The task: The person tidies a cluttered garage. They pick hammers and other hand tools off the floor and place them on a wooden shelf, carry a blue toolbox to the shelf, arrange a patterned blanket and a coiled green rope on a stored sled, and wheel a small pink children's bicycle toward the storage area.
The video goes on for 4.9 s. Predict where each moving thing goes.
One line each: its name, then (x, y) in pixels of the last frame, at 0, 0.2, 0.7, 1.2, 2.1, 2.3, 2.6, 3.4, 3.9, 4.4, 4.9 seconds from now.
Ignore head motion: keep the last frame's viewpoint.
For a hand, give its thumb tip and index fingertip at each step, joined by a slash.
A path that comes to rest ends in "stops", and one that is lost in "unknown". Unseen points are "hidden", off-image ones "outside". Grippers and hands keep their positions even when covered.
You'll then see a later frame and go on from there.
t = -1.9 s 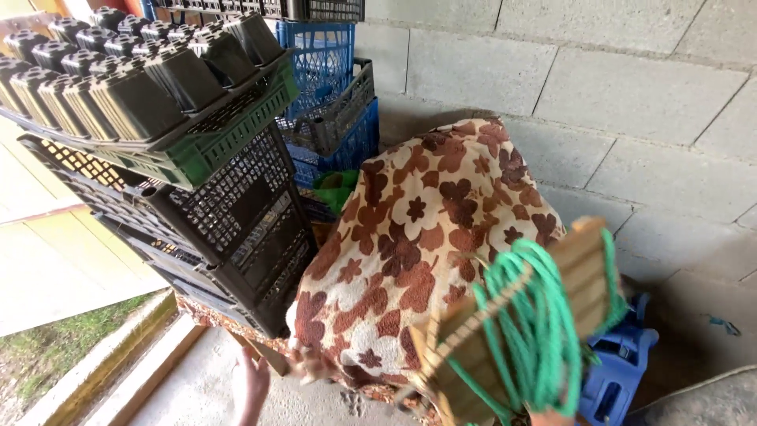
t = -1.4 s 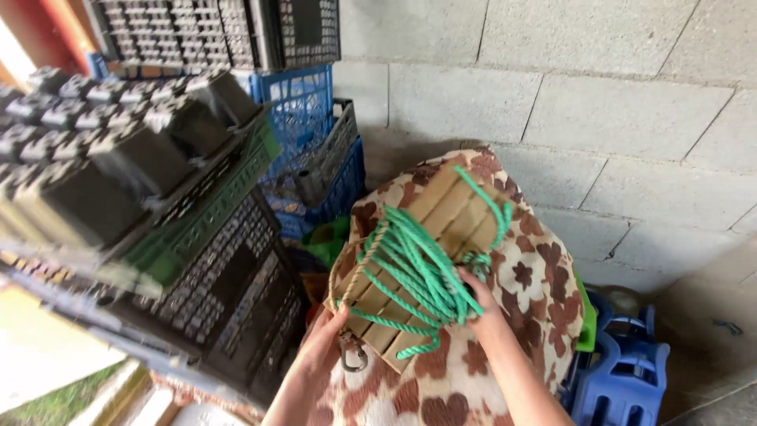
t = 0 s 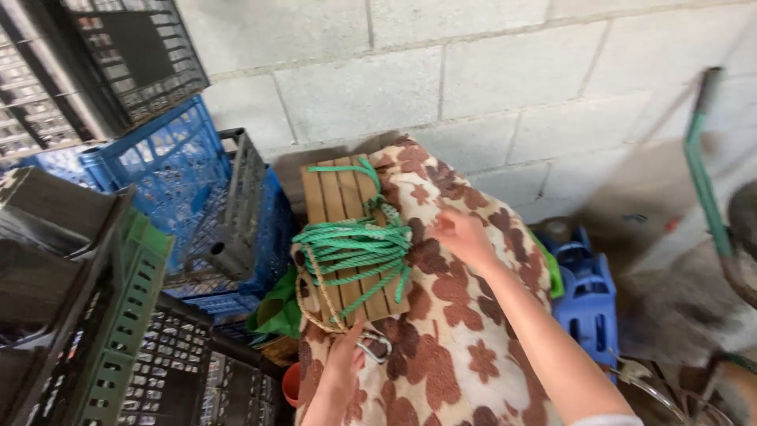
small pink children's bicycle: (656, 402) (656, 402) (656, 402) (656, 402) outside outside outside outside outside outside outside
left hand: (360, 316)/(354, 329) (367, 344)/(357, 337) outside outside outside outside outside outside outside outside outside
right hand: (427, 229)/(433, 222) (468, 279)/(467, 271) outside outside outside outside outside outside outside outside outside

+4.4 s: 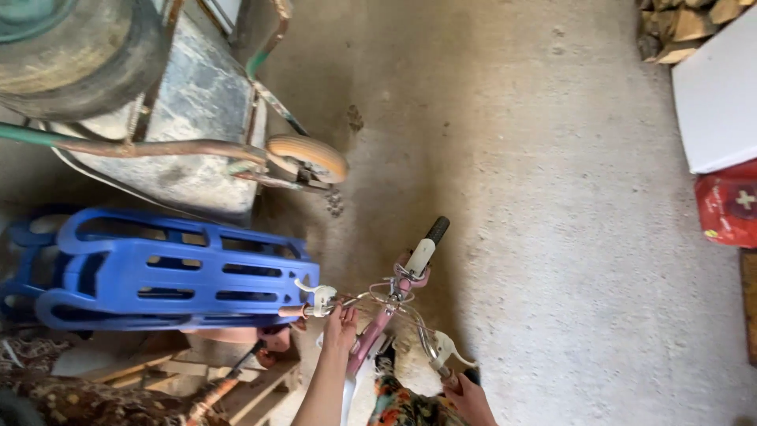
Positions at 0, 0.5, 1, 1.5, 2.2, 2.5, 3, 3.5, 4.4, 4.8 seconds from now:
small pink children's bicycle: (373, 331) (402, 335) (405, 325) (395, 332) (392, 340) (403, 330) (430, 322) (499, 327) (607, 358) (603, 360)
left hand: (340, 302)/(341, 298) (387, 313)/(391, 314) (400, 284)/(394, 285) (376, 311)/(372, 311) (326, 398)/(330, 404) (341, 380)/(342, 397) (380, 370)/(374, 384) (453, 333)/(438, 337) (629, 310)/(608, 300) (626, 308)/(607, 301)
right hand: (443, 387)/(452, 385) (479, 421)/(486, 423) (448, 349)/(457, 318) (426, 324)/(436, 302) (439, 319)/(445, 295) (453, 317)/(460, 292) (508, 316)/(507, 293) (625, 362)/(629, 348) outside outside

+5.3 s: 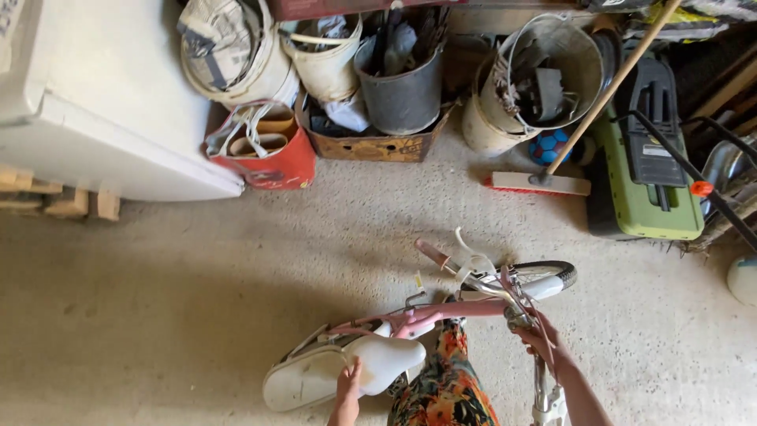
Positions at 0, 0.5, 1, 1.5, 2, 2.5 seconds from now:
small pink children's bicycle: (420, 317) (429, 302) (456, 248) (467, 170) (465, 153) (469, 146)
left hand: (358, 355)/(358, 367) (351, 337)/(347, 358) (364, 281)/(366, 279) (396, 171)/(375, 184) (396, 146)/(377, 159) (398, 143)/(383, 153)
right hand: (516, 332)/(522, 308) (508, 310)/(510, 294) (537, 253)/(540, 240) (555, 187)/(564, 177) (547, 152)/(557, 148) (551, 150)/(559, 145)

